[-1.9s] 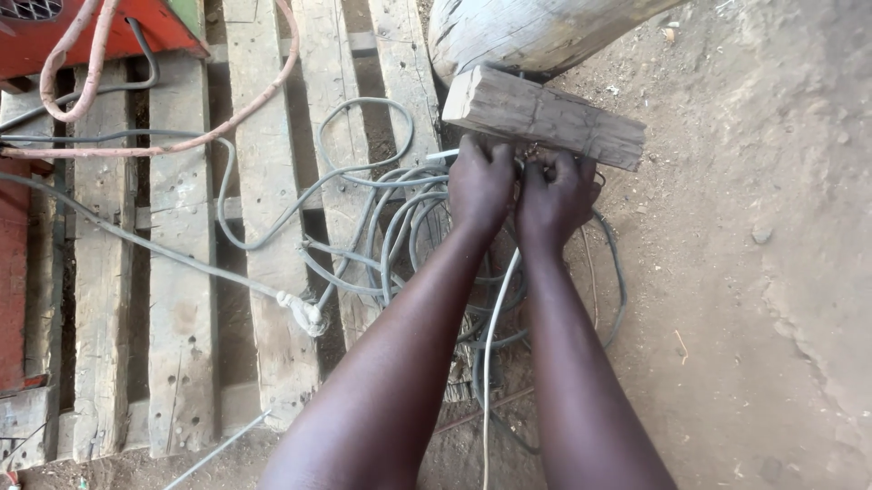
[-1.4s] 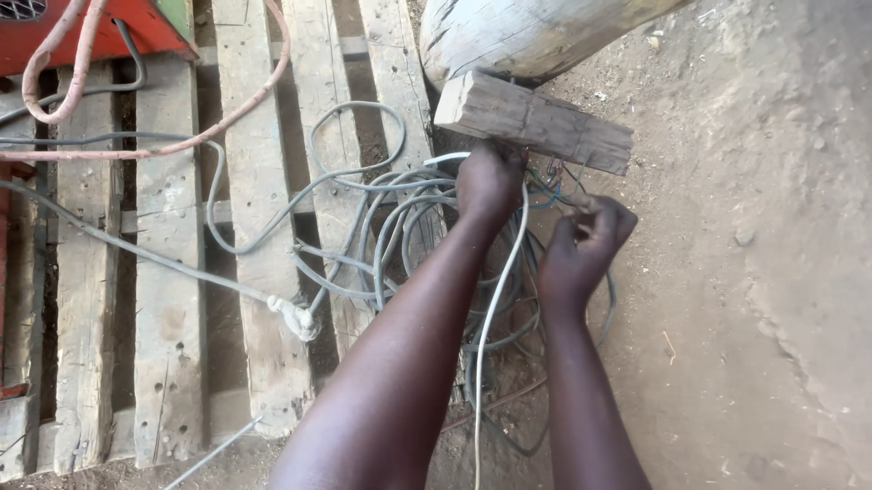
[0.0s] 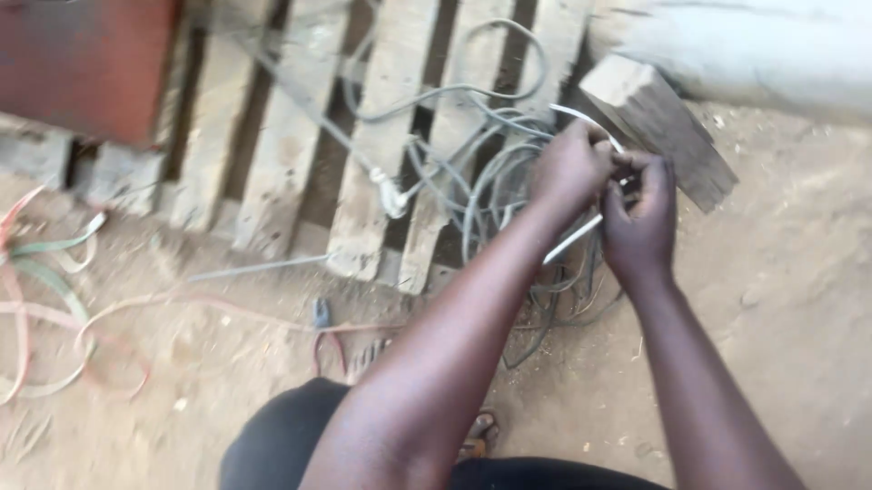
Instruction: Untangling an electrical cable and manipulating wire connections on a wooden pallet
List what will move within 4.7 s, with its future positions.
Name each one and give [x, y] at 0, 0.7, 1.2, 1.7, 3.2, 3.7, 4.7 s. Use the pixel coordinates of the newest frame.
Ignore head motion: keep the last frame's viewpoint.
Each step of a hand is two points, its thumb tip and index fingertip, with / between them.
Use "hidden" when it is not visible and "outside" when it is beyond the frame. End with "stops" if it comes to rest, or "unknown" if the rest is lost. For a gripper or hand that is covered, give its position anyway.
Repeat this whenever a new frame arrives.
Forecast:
white extension cable: [597, 218] outside stops
left hand: [607, 142]/[606, 142] outside outside outside unknown
right hand: [611, 187]/[617, 166] outside outside unknown

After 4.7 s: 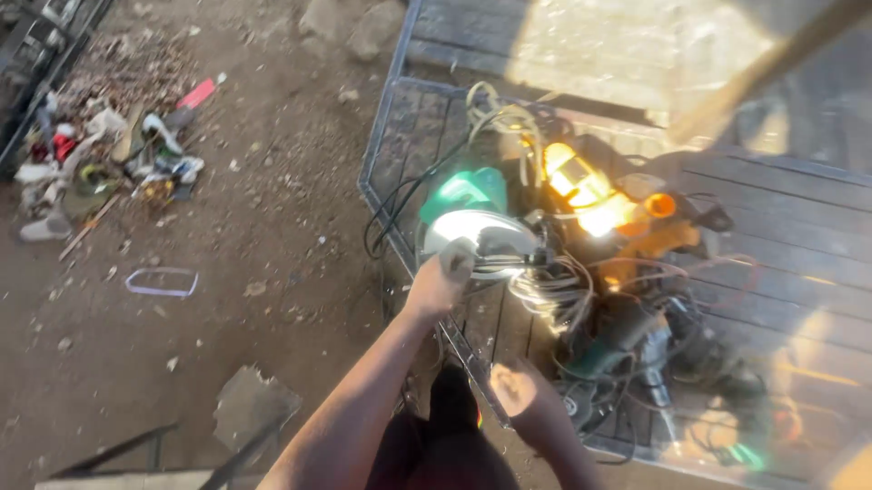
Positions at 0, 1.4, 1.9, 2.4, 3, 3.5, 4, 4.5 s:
green circular saw: [473, 229] [345, 188] [76, 234] outside outside outside outside [30, 489]
dark saw power cord: [386, 225] [320, 215] [258, 223] outside outside outside outside outside
left hand: [467, 262]/[473, 269] [313, 222]/[320, 222] [209, 258]/[212, 270] outside outside outside outside [172, 339]/[184, 350]
right hand: [491, 383]/[490, 385] [342, 149]/[357, 101] unknown

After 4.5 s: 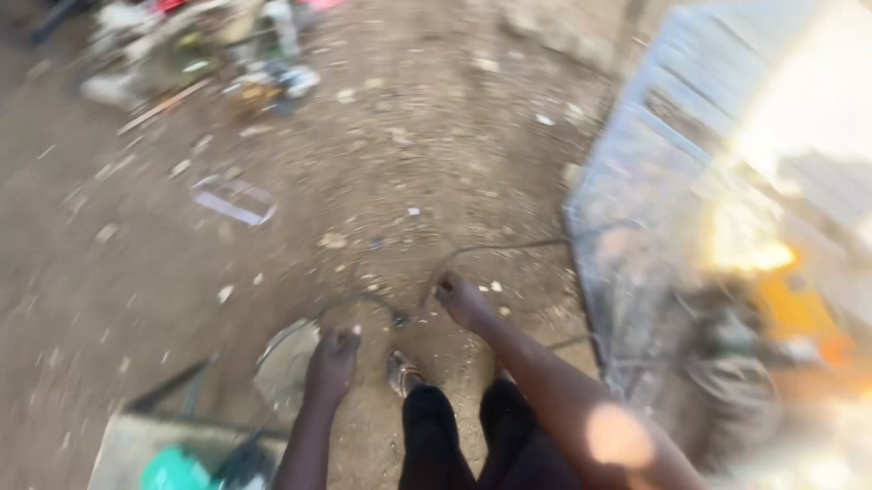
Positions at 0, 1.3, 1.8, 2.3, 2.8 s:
orange angle grinder: [777, 293] [777, 293] [776, 308] [769, 305] [730, 265]
tangled grinder power cord: [586, 242] [752, 184] [674, 204] [643, 212] [593, 121]
left hand: [356, 331]/[352, 339] [774, 144]/[778, 132] [637, 239]/[612, 206] [601, 253]/[593, 248] [585, 98]/[579, 90]
right hand: [435, 291]/[441, 294] [754, 351]/[747, 346] [862, 347]/[850, 348] [838, 350]/[833, 354] [806, 318]/[812, 326]

